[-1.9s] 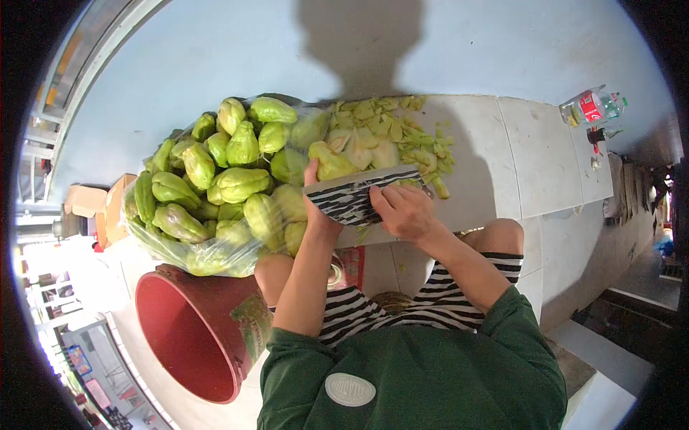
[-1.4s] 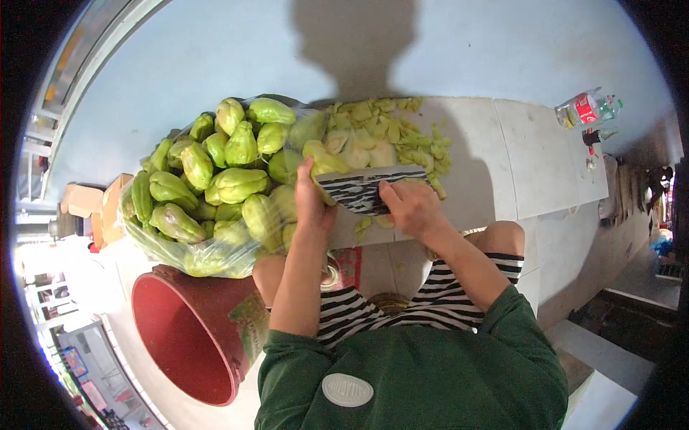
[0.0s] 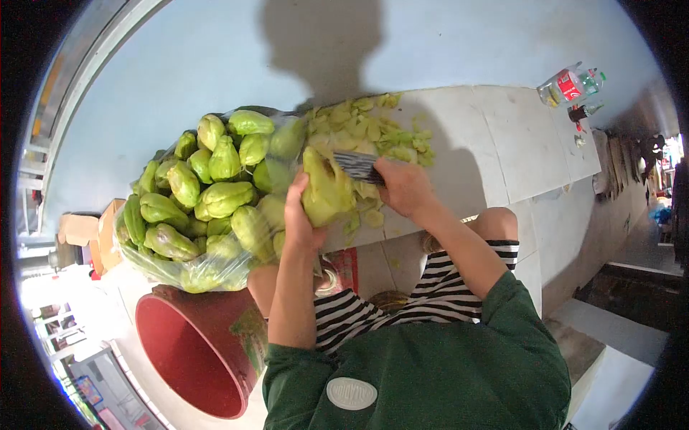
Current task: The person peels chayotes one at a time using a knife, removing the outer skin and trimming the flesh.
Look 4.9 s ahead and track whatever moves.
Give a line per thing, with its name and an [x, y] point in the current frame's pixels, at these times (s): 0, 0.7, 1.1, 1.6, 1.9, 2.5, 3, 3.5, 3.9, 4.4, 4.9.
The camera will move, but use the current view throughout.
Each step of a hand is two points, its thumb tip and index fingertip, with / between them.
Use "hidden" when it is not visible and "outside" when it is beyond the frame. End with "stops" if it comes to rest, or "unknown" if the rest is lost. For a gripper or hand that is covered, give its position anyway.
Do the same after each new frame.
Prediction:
pale green partly peeled chayote: [324, 188] [307, 176] [305, 175] [311, 179] [312, 179] [301, 181] [308, 177] [311, 175] [312, 183] [312, 183] [318, 177]
steel cleaver knife: [358, 167] [343, 206] [348, 195] [346, 197] [349, 194] [366, 153] [339, 205] [345, 202] [351, 188] [360, 154] [357, 186]
left hand: [299, 175]/[317, 164] [282, 172]/[311, 159] [283, 169]/[305, 158] [288, 172]/[309, 161] [289, 172]/[310, 161] [269, 177]/[300, 155] [285, 176]/[313, 161] [293, 183]/[318, 158] [290, 179]/[315, 157] [282, 174]/[312, 160] [295, 167]/[319, 157]
right hand: [380, 183]/[381, 170] [373, 220]/[363, 200] [375, 210]/[372, 195] [373, 214]/[372, 197] [373, 207]/[376, 194] [377, 176]/[383, 165] [369, 214]/[362, 198] [372, 213]/[371, 201] [377, 200]/[374, 189] [381, 176]/[384, 163] [377, 206]/[378, 192]

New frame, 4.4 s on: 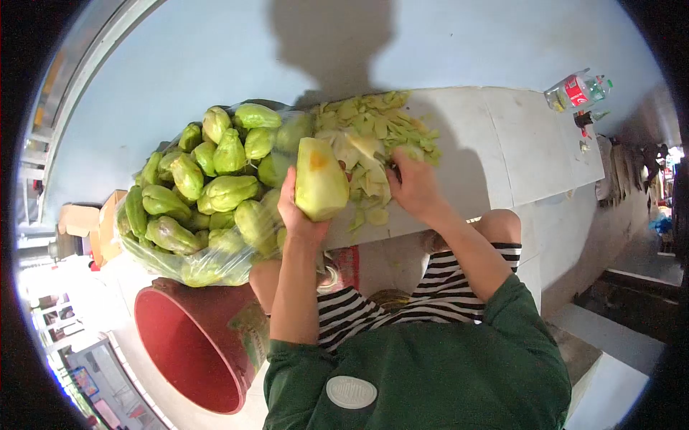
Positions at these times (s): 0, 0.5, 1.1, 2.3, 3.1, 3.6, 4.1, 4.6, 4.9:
pale green partly peeled chayote: [320, 180] [326, 174] [329, 183] [320, 169] [329, 188] [313, 175] [316, 172] [311, 169] [310, 175]
steel cleaver knife: [368, 152] [365, 184] [379, 149] [351, 191] [371, 175] [388, 137] [347, 199] [348, 191] [353, 185]
left hand: [289, 169]/[320, 155] [302, 163]/[327, 153] [304, 165]/[326, 157] [294, 159]/[316, 151] [302, 167]/[326, 162] [286, 162]/[317, 149] [297, 169]/[322, 154] stops
right hand: [389, 174]/[392, 161] [384, 205]/[385, 191] [399, 162]/[402, 153] [378, 205]/[374, 188] [379, 190]/[383, 179] [399, 151]/[405, 147] [374, 207]/[369, 194] [376, 201]/[376, 191] [379, 197]/[382, 187]

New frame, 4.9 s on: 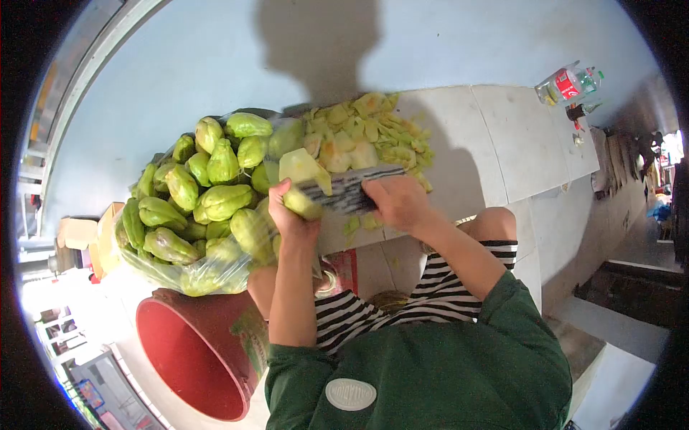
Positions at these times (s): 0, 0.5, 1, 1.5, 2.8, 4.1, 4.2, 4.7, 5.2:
pale green partly peeled chayote: [301, 182] [314, 188] [303, 184] [312, 181] [312, 180] [321, 186] [317, 187] [319, 181] [324, 190]
steel cleaver knife: [344, 190] [349, 174] [366, 148] [344, 187] [364, 153] [351, 163] [347, 177] [346, 193] [362, 152]
left hand: [284, 180]/[300, 163] [293, 186]/[310, 167] [278, 186]/[297, 160] [287, 182]/[309, 165] [284, 177]/[305, 159] [294, 177]/[316, 167] [292, 177]/[312, 166] [294, 186]/[315, 166] [298, 183]/[323, 165]
right hand: [371, 201]/[373, 191] [374, 193]/[374, 175] [377, 167]/[383, 162] [372, 207]/[369, 185] [376, 172]/[381, 168] [377, 183]/[374, 166] [375, 197]/[371, 180] [373, 208]/[372, 191] [379, 172]/[384, 165]

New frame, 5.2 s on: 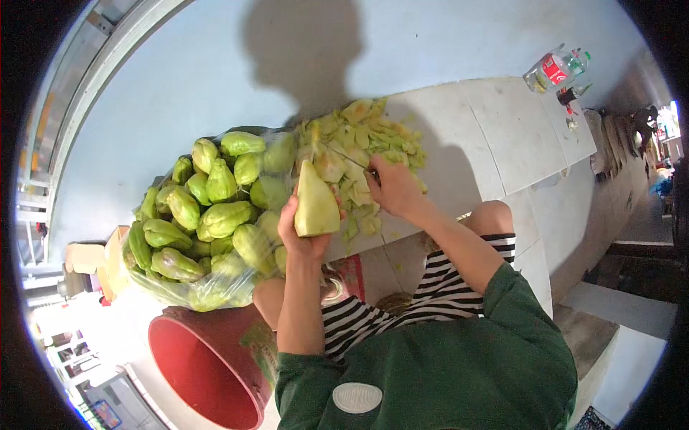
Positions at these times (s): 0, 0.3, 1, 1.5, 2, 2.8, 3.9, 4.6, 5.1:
pale green partly peeled chayote: [315, 201] [306, 193] [315, 220] [297, 193] [300, 196] [302, 199] [292, 200] stops
steel cleaver knife: [351, 160] [337, 197] [346, 188] [335, 207] [328, 218] [334, 211] [337, 195] [334, 205] [334, 206]
left hand: [290, 197]/[313, 177] [284, 192]/[302, 174] [305, 234]/[320, 197] [271, 186]/[296, 176] [275, 193]/[305, 183] [272, 198]/[302, 173] [263, 194]/[288, 179] [265, 202]/[291, 179] [266, 203]/[284, 174]
right hand: [370, 178]/[374, 171] [369, 209]/[361, 193] [372, 202]/[373, 188] [366, 219]/[357, 202] [357, 222]/[345, 211] [362, 224]/[359, 209] [360, 210]/[360, 191] [360, 217]/[351, 200] [360, 220]/[355, 201]

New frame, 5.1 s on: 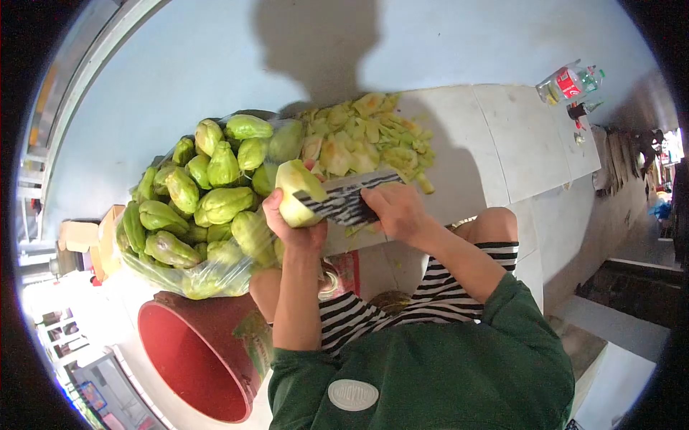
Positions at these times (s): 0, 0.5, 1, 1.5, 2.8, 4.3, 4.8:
pale green partly peeled chayote: [299, 191] [320, 202] [313, 195] [308, 189] [309, 196] [302, 189] [306, 187]
steel cleaver knife: [343, 200] [349, 184] [352, 171] [340, 215] [342, 191] [342, 203] [341, 205]
left hand: [272, 192]/[293, 163] [293, 195]/[322, 168] [285, 192]/[315, 160] [279, 182]/[308, 166] [276, 184]/[304, 166] [278, 188]/[303, 167] [283, 192]/[304, 170]
right hand: [369, 216]/[365, 196] [373, 208]/[368, 186] [375, 189]/[380, 180] [364, 222]/[359, 210] [372, 212]/[366, 186] [370, 208]/[365, 195] [371, 222]/[362, 198]

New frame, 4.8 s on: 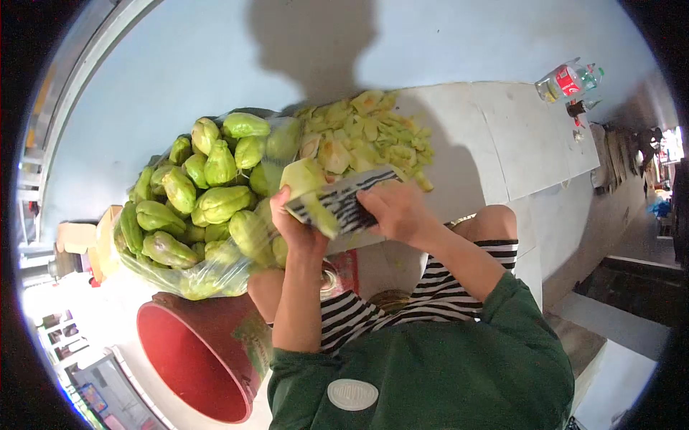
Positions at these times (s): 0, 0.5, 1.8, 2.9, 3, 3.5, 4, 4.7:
steel cleaver knife: [339, 204] [341, 203] [337, 210] [343, 205] [340, 212] [353, 182] [343, 207] [345, 190]
left hand: [281, 191]/[302, 168] [287, 195]/[310, 171] [283, 191]/[306, 174] [281, 192]/[307, 175] [282, 189]/[308, 175] [285, 191]/[304, 170] [277, 188]/[305, 173] [265, 187]/[290, 167]
right hand: [370, 221]/[361, 196] [366, 214]/[368, 202] [360, 220]/[359, 207] [365, 217]/[364, 202] [365, 224]/[358, 203] [375, 204]/[373, 182] [369, 225]/[366, 200] [367, 209]/[365, 188]

